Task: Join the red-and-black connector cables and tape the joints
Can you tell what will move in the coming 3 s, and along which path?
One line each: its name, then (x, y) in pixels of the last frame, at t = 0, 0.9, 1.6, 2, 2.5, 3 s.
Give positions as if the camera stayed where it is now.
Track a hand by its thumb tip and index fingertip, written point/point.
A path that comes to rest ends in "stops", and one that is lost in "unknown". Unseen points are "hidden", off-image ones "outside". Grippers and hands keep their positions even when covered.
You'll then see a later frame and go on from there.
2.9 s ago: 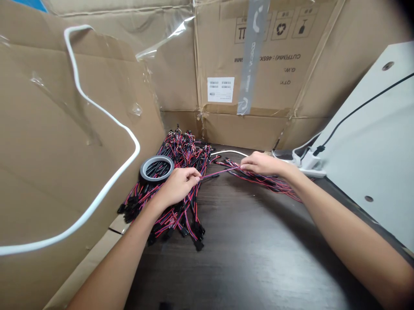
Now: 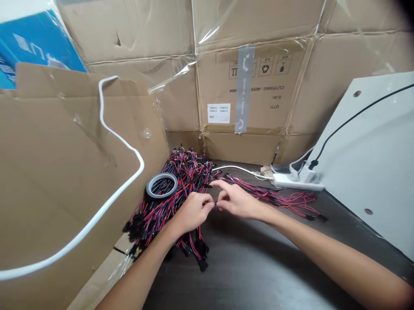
small piece of black tape: (220, 208) (222, 205) (221, 205) (222, 206) (218, 199) (220, 206)
right hand: (220, 203)/(208, 188) (220, 200)/(212, 186) (221, 203)/(211, 187) (221, 202)/(213, 188) (220, 200)/(221, 201) (225, 208)/(227, 210)

